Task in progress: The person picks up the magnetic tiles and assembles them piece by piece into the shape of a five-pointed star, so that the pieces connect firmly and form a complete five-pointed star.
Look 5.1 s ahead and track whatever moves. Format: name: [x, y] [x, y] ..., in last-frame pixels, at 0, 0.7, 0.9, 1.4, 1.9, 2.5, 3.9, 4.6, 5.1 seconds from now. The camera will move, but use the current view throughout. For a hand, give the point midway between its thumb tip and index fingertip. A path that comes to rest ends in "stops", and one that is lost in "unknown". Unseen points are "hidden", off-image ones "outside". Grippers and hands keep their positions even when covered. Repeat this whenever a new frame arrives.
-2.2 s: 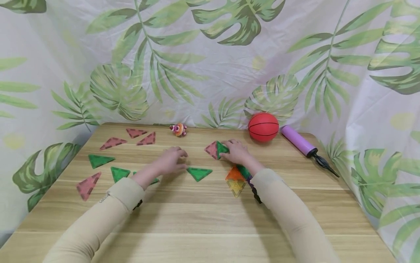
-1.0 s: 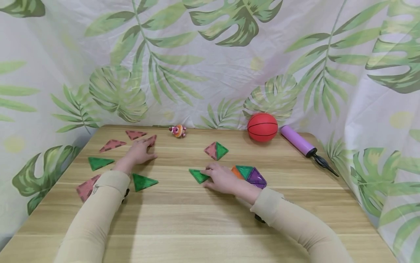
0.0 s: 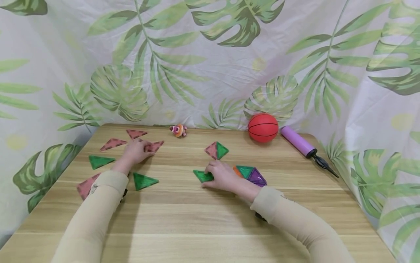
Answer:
green triangular magnetic tile: [203, 176] [203, 177] [204, 178] [207, 180] [209, 180] [214, 179] [213, 176] stops
pink triangular magnetic tile: [154, 147] [154, 147] [154, 147] [155, 149] [158, 151] [165, 157] [190, 169] [203, 174] [203, 178]
left hand: [146, 147] [147, 148] [147, 148] [147, 148] [146, 150] [155, 153] [185, 166] [198, 170] [172, 172]
right hand: [196, 179] [194, 179] [195, 179] [199, 179] [203, 178] [208, 175] [205, 172] stops

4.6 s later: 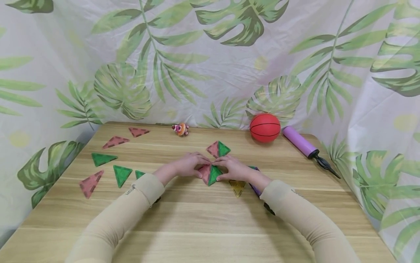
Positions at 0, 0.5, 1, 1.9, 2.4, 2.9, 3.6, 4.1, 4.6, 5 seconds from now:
green triangular magnetic tile: [215, 174] [215, 174] [217, 176] [217, 184] stops
green triangular magnetic tile: [140, 175] [140, 175] [148, 180] [165, 172] [178, 166] [186, 162] stops
left hand: [200, 169] [174, 171] [143, 174] [155, 168] [168, 164] [176, 162] [169, 151] [142, 137] [136, 141] [136, 142]
right hand: [206, 171] [207, 171] [207, 172] [208, 175] [208, 175] [208, 175] [189, 170] [186, 173] stops

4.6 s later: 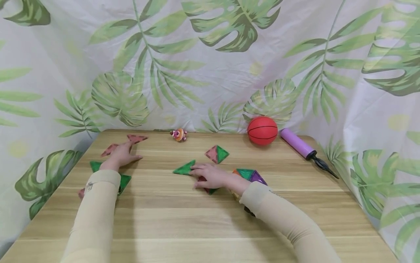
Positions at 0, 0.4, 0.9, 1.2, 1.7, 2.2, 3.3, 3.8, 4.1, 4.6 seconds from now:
pink triangular magnetic tile: [136, 138] [136, 138] [143, 143] [149, 146] [150, 149] [150, 149] [163, 159] [173, 164] [178, 167] [182, 168]
left hand: [134, 147] [134, 148] [137, 150] [140, 153] [141, 147] [141, 147] [155, 157] [166, 161] [170, 163] [167, 159]
right hand: [185, 179] [186, 179] [188, 179] [190, 179] [189, 169] [187, 168] stops

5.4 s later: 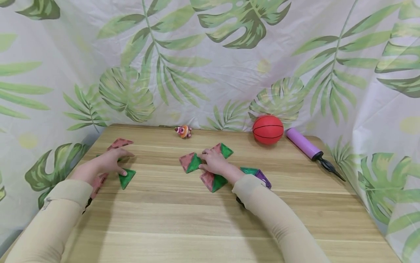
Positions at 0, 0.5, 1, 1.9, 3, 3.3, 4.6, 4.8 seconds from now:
green triangular magnetic tile: [126, 177] [133, 177] [135, 176] [156, 177] [172, 180] [172, 180] [182, 184] [182, 184]
pink triangular magnetic tile: [119, 143] [119, 143] [119, 143] [119, 143] [119, 143] [119, 143] [127, 145] [132, 147]
left hand: [126, 164] [129, 171] [130, 171] [151, 172] [152, 161] [133, 151] [128, 152] [130, 154]
right hand: [191, 160] [191, 159] [189, 161] [189, 159] [186, 163] [175, 173] [179, 194] [179, 194]

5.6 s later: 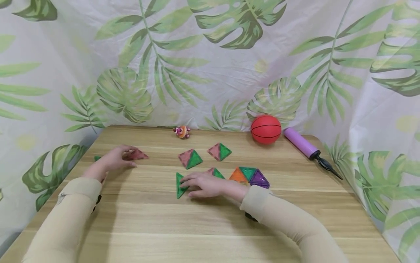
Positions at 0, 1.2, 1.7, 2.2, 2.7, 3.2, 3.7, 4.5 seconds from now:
pink triangular magnetic tile: [136, 155] [143, 165] [146, 169] [152, 174] [166, 180] [173, 183] stops
green triangular magnetic tile: [97, 158] [97, 158] [97, 158] [97, 158] [97, 158] [97, 158] [97, 158] [105, 163]
left hand: [131, 156] [136, 165] [136, 167] [145, 173] [159, 179] [167, 182] [136, 162] [105, 163]
right hand: [177, 190] [177, 180] [176, 180] [177, 180] [177, 179] [177, 179] [178, 181] [181, 182]

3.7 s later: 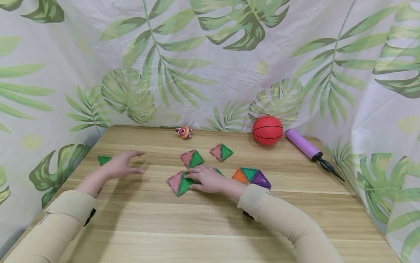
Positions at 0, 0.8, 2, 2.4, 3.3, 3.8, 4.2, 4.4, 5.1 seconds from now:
green triangular magnetic tile: [104, 160] [109, 162] [141, 162] [143, 162] [155, 168] [160, 168] stops
pink triangular magnetic tile: [100, 190] [100, 190] [100, 190] [100, 190] [100, 190] [100, 190] [100, 190] [99, 184] [126, 171]
left hand: [138, 162] [108, 162] [135, 162] [136, 160] [149, 164] [152, 163] [117, 166] [106, 169] [128, 165]
right hand: [180, 181] [183, 182] [183, 182] [183, 182] [183, 181] [180, 179] [164, 173] [157, 174] [159, 177]

